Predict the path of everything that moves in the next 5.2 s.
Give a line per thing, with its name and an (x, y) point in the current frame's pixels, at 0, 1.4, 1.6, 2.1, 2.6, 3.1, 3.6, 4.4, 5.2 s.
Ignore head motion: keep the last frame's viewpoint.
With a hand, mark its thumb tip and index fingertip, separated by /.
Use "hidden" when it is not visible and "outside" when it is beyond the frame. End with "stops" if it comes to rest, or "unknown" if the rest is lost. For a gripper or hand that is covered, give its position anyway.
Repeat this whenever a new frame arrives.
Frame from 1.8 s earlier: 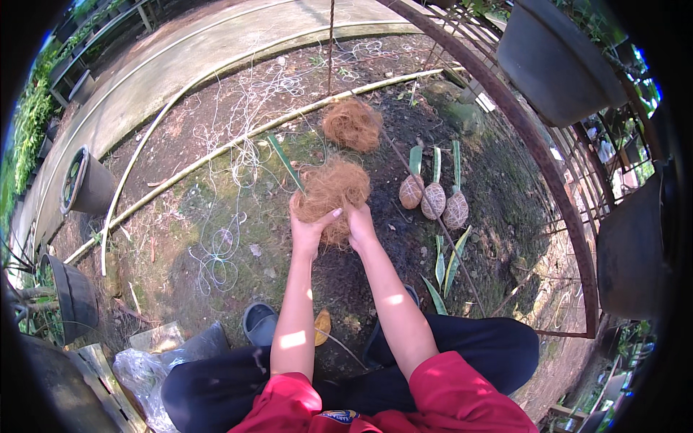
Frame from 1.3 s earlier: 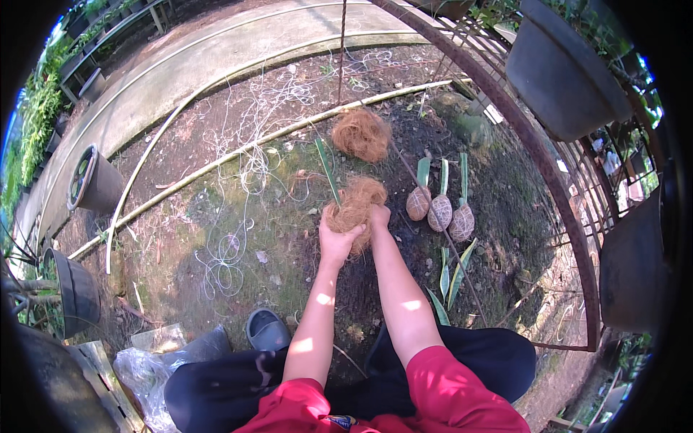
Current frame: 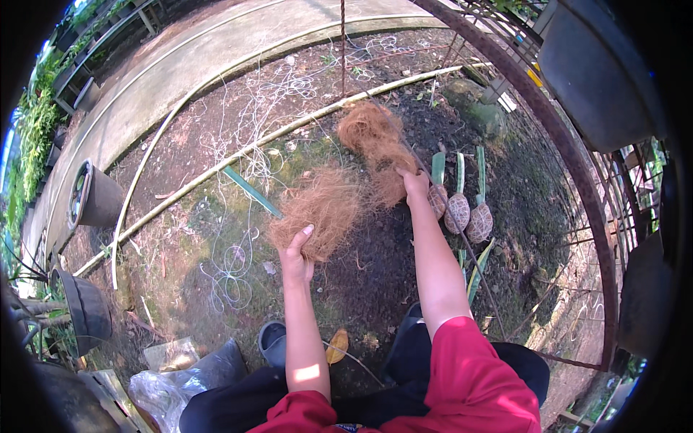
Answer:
coconut fiber ball with green leaf cutting: (314, 214) (349, 239) (353, 257) (315, 282) (335, 270) (355, 278) (334, 271) (330, 260) (337, 266)
loose tuft of brown coconut fiber: (390, 173) (397, 196) stops
left hand: (308, 230)/(293, 212) (355, 227)/(330, 200) (362, 244)/(347, 213) (268, 270)/(298, 232) (316, 255)/(312, 229) (362, 294)/(347, 216) (313, 242)/(322, 234) (300, 234)/(296, 222) (307, 231)/(313, 223)
right hand: (400, 170)/(414, 170) (390, 223)/(365, 205) (384, 223)/(354, 212) (342, 282)/(341, 252) (366, 263)/(368, 233) (390, 252)/(388, 226) (347, 277)/(353, 242) (357, 249)/(351, 235) (333, 315)/(365, 227)

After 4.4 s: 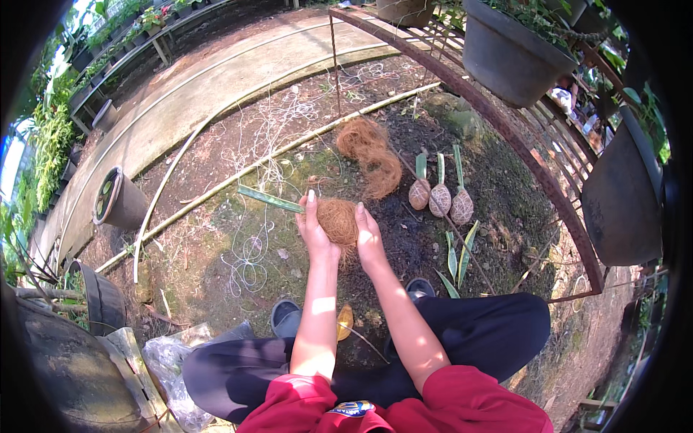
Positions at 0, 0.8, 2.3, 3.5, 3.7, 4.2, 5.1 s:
coconut fiber ball with green leaf cutting: (336, 221) (340, 222) (343, 221) (355, 226) (326, 224) (344, 206) (357, 201)
left hand: (313, 198)/(310, 195) (318, 200)/(323, 198) (337, 200)/(325, 187) (343, 208)/(342, 193) (293, 206)/(315, 196) (328, 193)/(336, 182) (349, 205)/(332, 177)
right hand: (354, 208)/(351, 204) (337, 252)/(358, 188) (356, 211)/(353, 199) (371, 210)/(357, 204) (358, 206)/(357, 194) (380, 192)/(360, 185) (352, 214)/(380, 179)

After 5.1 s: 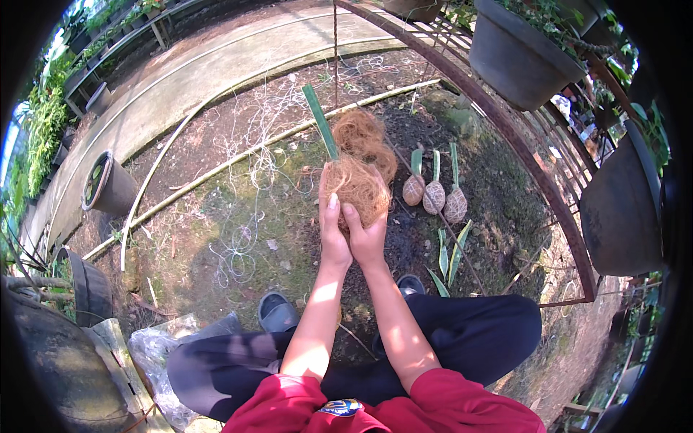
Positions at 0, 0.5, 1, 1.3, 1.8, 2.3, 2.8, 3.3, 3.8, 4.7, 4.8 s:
coconut fiber ball with green leaf cutting: (353, 193) (359, 196) (345, 200) (334, 204) (334, 201) (340, 208) (341, 195) (334, 204) (337, 201) (358, 204) (358, 207)
left hand: (345, 196)/(328, 167) (346, 195)/(337, 173) (339, 194)/(328, 177) (347, 202)/(323, 173) (326, 185)/(323, 176) (322, 196)/(325, 176) (336, 193)/(323, 174) (325, 194)/(316, 178) (340, 190)/(321, 171) (353, 187)/(353, 178) (360, 188)/(353, 177)
right hand: (348, 206)/(378, 171) (364, 198)/(375, 183) (375, 218)/(381, 189) (358, 197)/(349, 179) (343, 211)/(356, 182) (375, 195)/(358, 185) (359, 194)/(362, 180) (381, 194)/(382, 177) (376, 192)/(355, 179) (377, 193)/(376, 187) (382, 190)/(376, 189)

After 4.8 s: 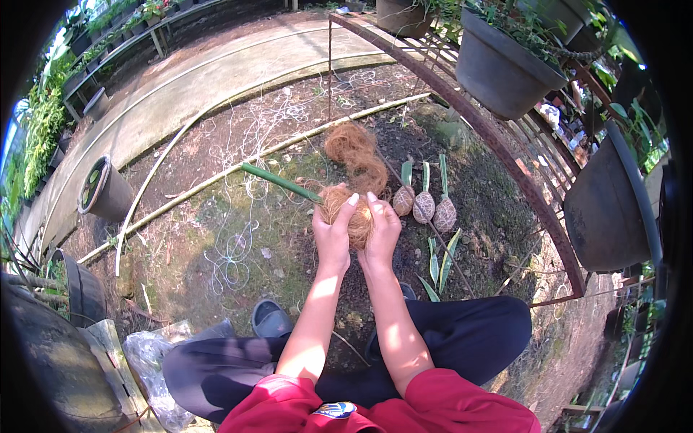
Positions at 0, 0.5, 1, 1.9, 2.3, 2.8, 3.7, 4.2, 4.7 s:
coconut fiber ball with green leaf cutting: (349, 214) (327, 219) (336, 221) (335, 213) (332, 218) (347, 215) (329, 224) (345, 224) (337, 223)
left hand: (351, 196)/(344, 186) (291, 194)/(301, 190) (313, 194)/(328, 192) (302, 194)/(315, 184) (302, 194)/(310, 189) (320, 190)/(333, 181) (313, 199)/(311, 188) (337, 199)/(345, 195) (334, 201)/(331, 188)
right hand: (371, 198)/(366, 197) (350, 214)/(360, 189) (364, 203)/(347, 201) (341, 214)/(350, 192) (363, 205)/(356, 190) (369, 204)/(356, 197) (356, 202)/(331, 194) (362, 198)/(349, 195) (358, 197)/(340, 193)

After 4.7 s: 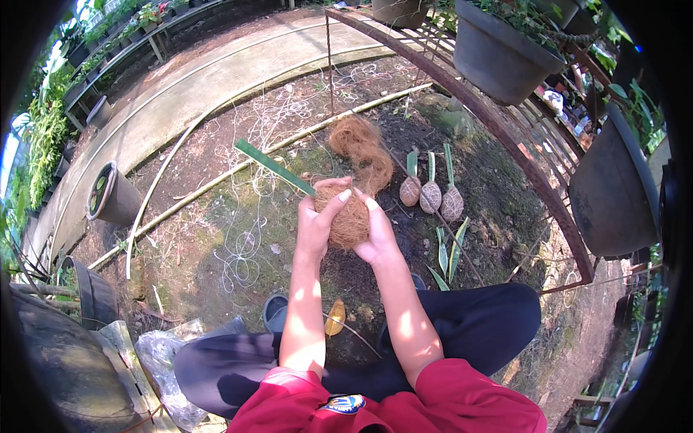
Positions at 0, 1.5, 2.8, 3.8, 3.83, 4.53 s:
coconut fiber ball with green leaf cutting: (343, 215) (328, 213) (342, 217) (340, 224) (340, 224) (351, 209)
left hand: (339, 193)/(335, 181) (322, 192)/(314, 188) (333, 196)/(332, 194) (324, 203)/(328, 202) (327, 202)/(328, 202) (325, 194)/(341, 190)
right hand: (363, 189)/(345, 186) (339, 206)/(339, 188) (350, 205)/(353, 202) (348, 213)/(346, 204) (359, 206)/(350, 205) (356, 202)/(361, 195)

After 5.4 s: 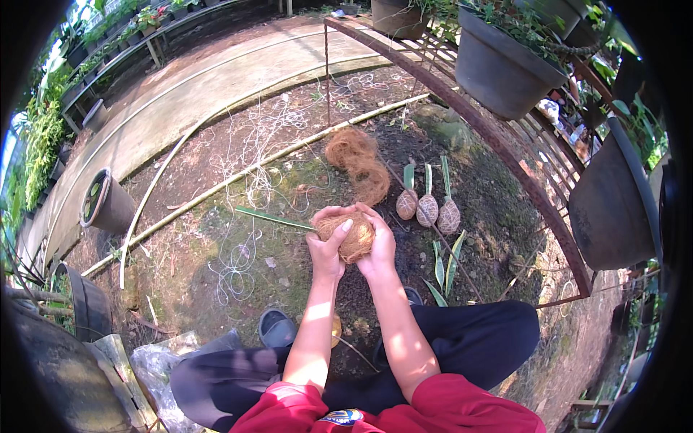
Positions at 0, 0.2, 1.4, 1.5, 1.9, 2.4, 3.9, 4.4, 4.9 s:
coconut fiber ball with green leaf cutting: (349, 233) (344, 233) (331, 230) (343, 231) (334, 230) (327, 229) (337, 231) stops
left hand: (344, 222)/(335, 210) (332, 217)/(324, 209) (294, 218)/(314, 205) (312, 213)/(330, 203) (305, 208)/(320, 204) (299, 206)/(317, 202) (315, 215)/(313, 209) (309, 211)/(321, 208) (314, 213)/(328, 208)
right hand: (366, 214)/(360, 198) (366, 208)/(352, 193) (353, 215)/(348, 211) (360, 215)/(348, 212) (357, 218)/(354, 205) (334, 222)/(339, 207) (351, 212)/(355, 200) (341, 225)/(344, 210) (352, 222)/(346, 208)

